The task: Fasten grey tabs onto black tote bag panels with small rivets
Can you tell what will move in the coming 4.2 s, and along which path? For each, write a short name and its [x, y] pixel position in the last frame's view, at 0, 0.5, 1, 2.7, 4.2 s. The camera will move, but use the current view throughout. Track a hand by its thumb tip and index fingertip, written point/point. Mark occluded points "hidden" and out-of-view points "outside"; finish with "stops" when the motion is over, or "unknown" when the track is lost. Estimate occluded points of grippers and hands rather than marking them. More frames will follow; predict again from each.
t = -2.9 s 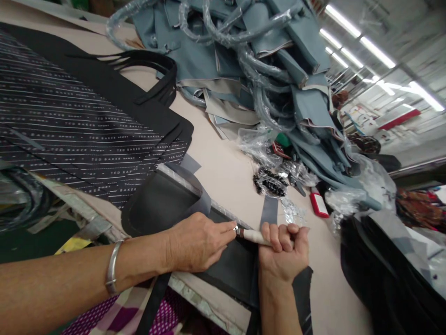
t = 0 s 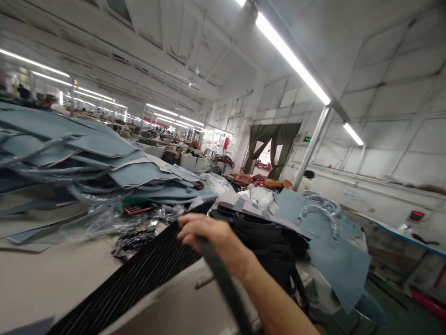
black tote panel with striped lining: [167, 288] [249, 198] [207, 224] hidden hidden
right hand: [185, 244]/[177, 246] [260, 201]/[262, 203] [158, 314]/[160, 298] unknown

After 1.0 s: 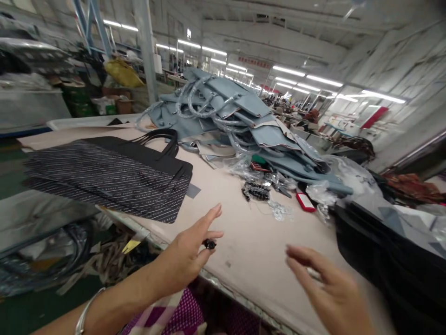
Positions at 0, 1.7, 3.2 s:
black tote panel with striped lining: [115, 175] [138, 185] [175, 228]
left hand: [208, 248]/[219, 207] [150, 164]/[145, 163] [182, 198]/[189, 184]

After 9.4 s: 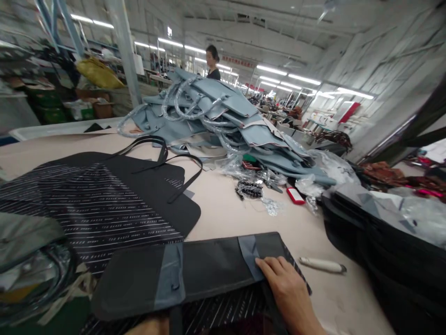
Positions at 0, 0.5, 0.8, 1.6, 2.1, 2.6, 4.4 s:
black tote panel with striped lining: [202, 274] [214, 260] [211, 261] [211, 260] [212, 259] [213, 262] [215, 264]
small silver washer: hidden hidden hidden hidden hidden [275, 215] [221, 234]
right hand: [271, 272]/[258, 264] [276, 271]/[257, 255] [281, 247]/[273, 240] [287, 217]/[282, 212] [286, 216]/[281, 212] [274, 215]/[275, 211] unknown

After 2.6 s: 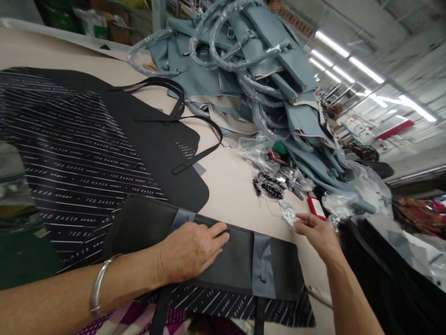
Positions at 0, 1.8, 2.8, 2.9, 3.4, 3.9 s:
white-wrapped hand tool: [324, 298] hidden [260, 227] [251, 228] [221, 221] [225, 225]
small silver washer: [294, 223] [230, 230] [229, 232] [229, 228] hidden hidden
left hand: [219, 248]/[226, 240] [218, 248]/[228, 238] [216, 252]/[225, 242] [216, 251]/[223, 243] [216, 248]/[218, 245] [215, 249]/[219, 244]

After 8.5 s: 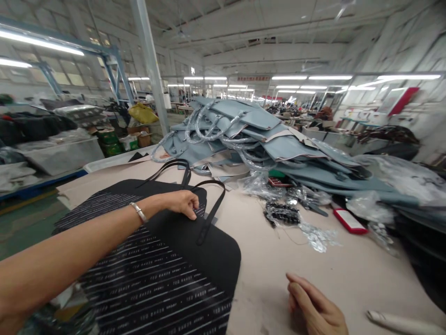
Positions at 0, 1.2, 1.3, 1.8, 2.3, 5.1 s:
black tote panel with striped lining: [164, 265] outside outside outside [223, 334] hidden
left hand: [196, 220]/[194, 213] [237, 287]/[240, 285] [237, 287]/[240, 286] [236, 284]/[239, 286] [240, 283]/[240, 285] unknown
right hand: [290, 284]/[285, 277] [255, 324]/[249, 325] [253, 323]/[248, 324] [251, 316]/[246, 318] [247, 307]/[255, 310] [316, 253]/[304, 242]

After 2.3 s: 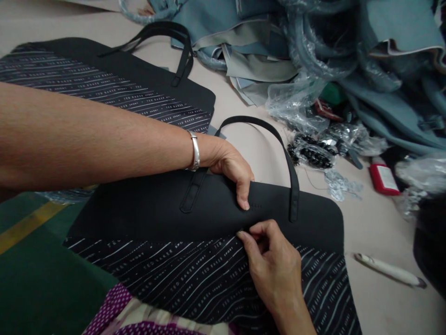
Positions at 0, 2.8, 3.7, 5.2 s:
black tote panel with striped lining: [216, 247] hidden [222, 245] [234, 248]
white-wrapped hand tool: [390, 271] [390, 271] [390, 271] outside
small silver washer: hidden [330, 190] [256, 212] [257, 213]
right hand: [246, 230]/[253, 233] [333, 200]/[323, 187] [265, 214]/[252, 196] outside

